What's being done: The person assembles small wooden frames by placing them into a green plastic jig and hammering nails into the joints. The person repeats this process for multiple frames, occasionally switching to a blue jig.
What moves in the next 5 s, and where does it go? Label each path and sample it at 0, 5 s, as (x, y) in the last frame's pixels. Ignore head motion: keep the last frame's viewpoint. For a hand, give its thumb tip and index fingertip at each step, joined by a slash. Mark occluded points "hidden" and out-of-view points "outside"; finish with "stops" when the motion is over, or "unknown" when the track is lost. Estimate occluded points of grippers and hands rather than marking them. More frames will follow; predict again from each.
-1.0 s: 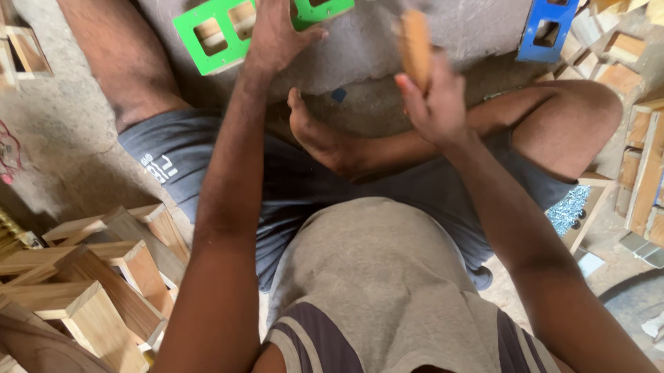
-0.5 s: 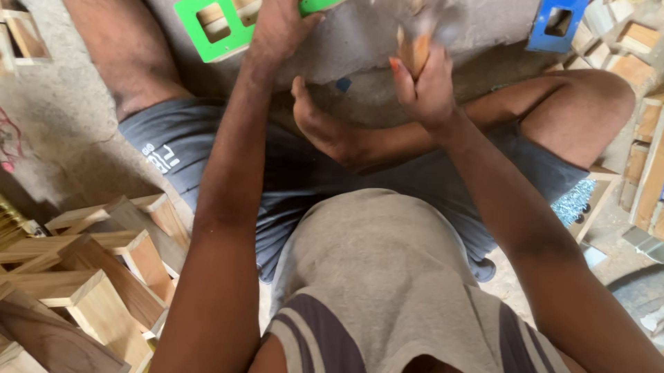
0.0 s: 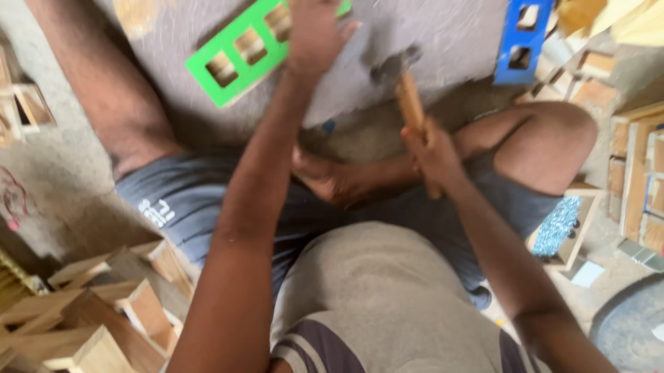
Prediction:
hammer with wooden handle: (411, 107) (346, 134)
left hand: (357, 26)/(345, 3) (237, 64)/(227, 43)
right hand: (407, 131)/(413, 135) outside

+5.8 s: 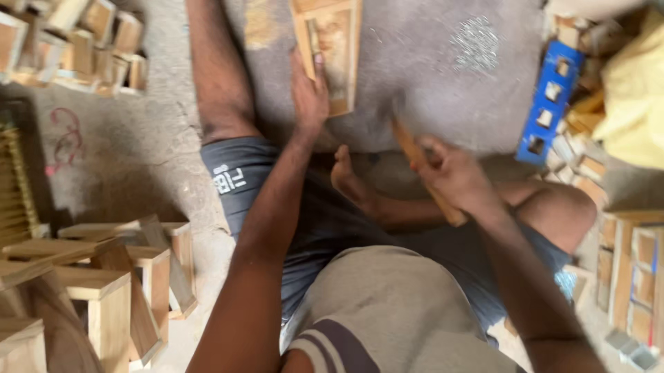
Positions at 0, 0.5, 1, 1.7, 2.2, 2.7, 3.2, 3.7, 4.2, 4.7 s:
hammer with wooden handle: (414, 153) (425, 70) (467, 171) (418, 81) (397, 110) (375, 140) (450, 135) (421, 205) stops
rectangular wooden frame: (329, 50) (326, 56) (343, 107) (352, 108) (361, 104) (353, 104) (359, 104) (348, 108) (357, 107) (349, 106)
blue four-hole panel: (549, 103) (549, 103) (549, 103) (549, 103) (549, 103) (549, 103) (549, 103) (571, 113) (636, 117) (358, 94)
left hand: (317, 53)/(308, 40) (317, 63)/(304, 46) (377, 115)/(365, 84) (389, 133)/(369, 82) (398, 132)/(380, 85) (402, 128)/(385, 88) (393, 132)/(382, 80) (377, 135)/(376, 82) (381, 126)/(369, 68) (311, 133)/(303, 72)
right hand: (419, 170)/(421, 150) (440, 142)/(448, 96) (450, 211)/(454, 210) (411, 98)/(423, 80) unknown

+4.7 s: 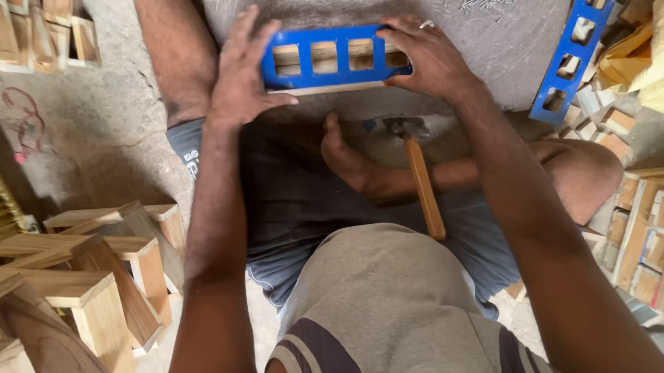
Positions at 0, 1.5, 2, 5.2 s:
hammer with wooden handle: (419, 172) (419, 172) (419, 172) (499, 118)
rectangular wooden frame: (334, 64) (336, 41) (339, 39) hidden
blue four-hole panel: (338, 56) (339, 33) (341, 31) hidden
left hand: (293, 99)/(273, 24) (361, 29)/outside outside unknown
right hand: (390, 86)/(386, 30) (385, 61)/(400, 37) (389, 65)/(401, 43) (460, 135)/(479, 113)

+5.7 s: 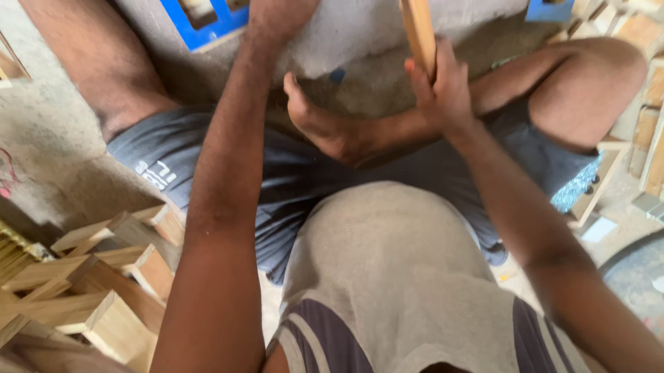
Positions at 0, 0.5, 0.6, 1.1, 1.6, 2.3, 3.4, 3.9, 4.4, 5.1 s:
hammer with wooden handle: (420, 36) (422, 55) (424, 74) (411, 47) (394, 42) (397, 44) (326, 42) (350, 51) (318, 43) (387, 84)
rectangular wooden frame: hidden outside outside outside outside outside (256, 24) hidden hidden outside
blue four-hole panel: hidden outside outside outside outside outside (241, 18) (250, 8) outside outside
right hand: (407, 61)/(422, 38) (412, 85)/(418, 88) (412, 101)/(420, 103) (401, 71)/(410, 78) (388, 74)/(399, 79) (391, 61)/(391, 69) (331, 81)/(340, 66) (342, 88)/(345, 64) (318, 62)/(326, 42) (368, 57)/(376, 34)

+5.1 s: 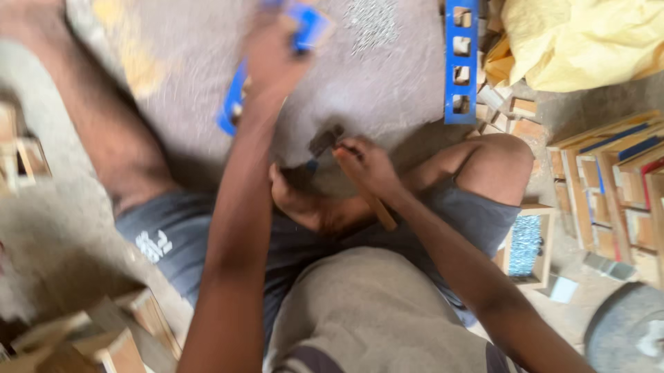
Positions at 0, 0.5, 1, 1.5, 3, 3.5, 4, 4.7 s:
hammer with wooden handle: (355, 174) (356, 189) (352, 177) (362, 143) (426, 186) (380, 149) (365, 137) (355, 134)
rectangular wooden frame: (272, 70) (256, 115) (250, 117) (250, 117) hidden hidden (281, 88) (274, 114)
blue four-hole panel: (268, 64) (254, 112) (248, 113) (248, 113) hidden hidden (281, 84) (268, 110)
left hand: (300, 50)/(288, 12) (216, 112)/(185, 94) (355, 42)/(349, 45) (302, 86)/(304, 77) unknown
right hand: (337, 155)/(342, 139) (303, 98)/(319, 93) (351, 159)/(356, 152) (357, 145)/(363, 124) (361, 159)/(368, 157) (378, 168)/(383, 174) (365, 158)/(371, 164) (357, 164)/(366, 158)

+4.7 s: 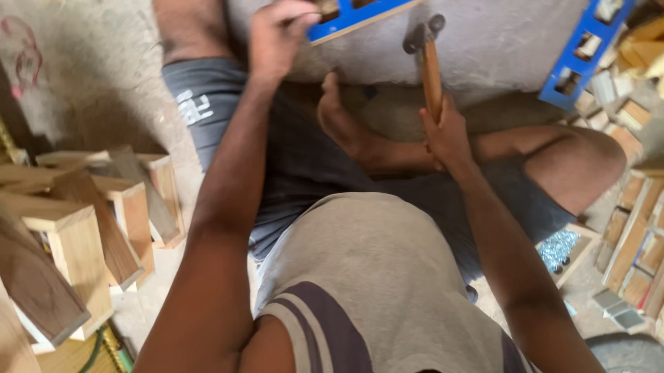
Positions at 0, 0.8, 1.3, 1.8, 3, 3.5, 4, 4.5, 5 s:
hammer with wooden handle: (432, 78) (381, 62) (435, 113) (409, 114) (399, 121) stops
rectangular wooden frame: (358, 19) (346, 34) (341, 42) outside hidden hidden hidden hidden hidden
blue four-hole panel: (353, 10) (331, 30) (336, 37) outside hidden hidden hidden hidden hidden
rectangular wooden frame: outside outside outside outside outside outside outside (348, 8) (354, 5)
blue four-hole panel: (591, 36) (591, 36) (591, 36) (591, 36) (591, 36) (591, 36) (591, 36) (591, 36) (583, 47)
left hand: (313, 18)/(310, 11) (337, 35)/(327, 25) (330, 46)/(313, 28) (341, 30)/outside (275, 40)/(271, 15) (289, 20)/outside outside (278, 13)/outside outside
right hand: (421, 111)/(432, 108) (387, 93)/(397, 72) (387, 106)/(396, 85) (405, 122)/(426, 92) unknown

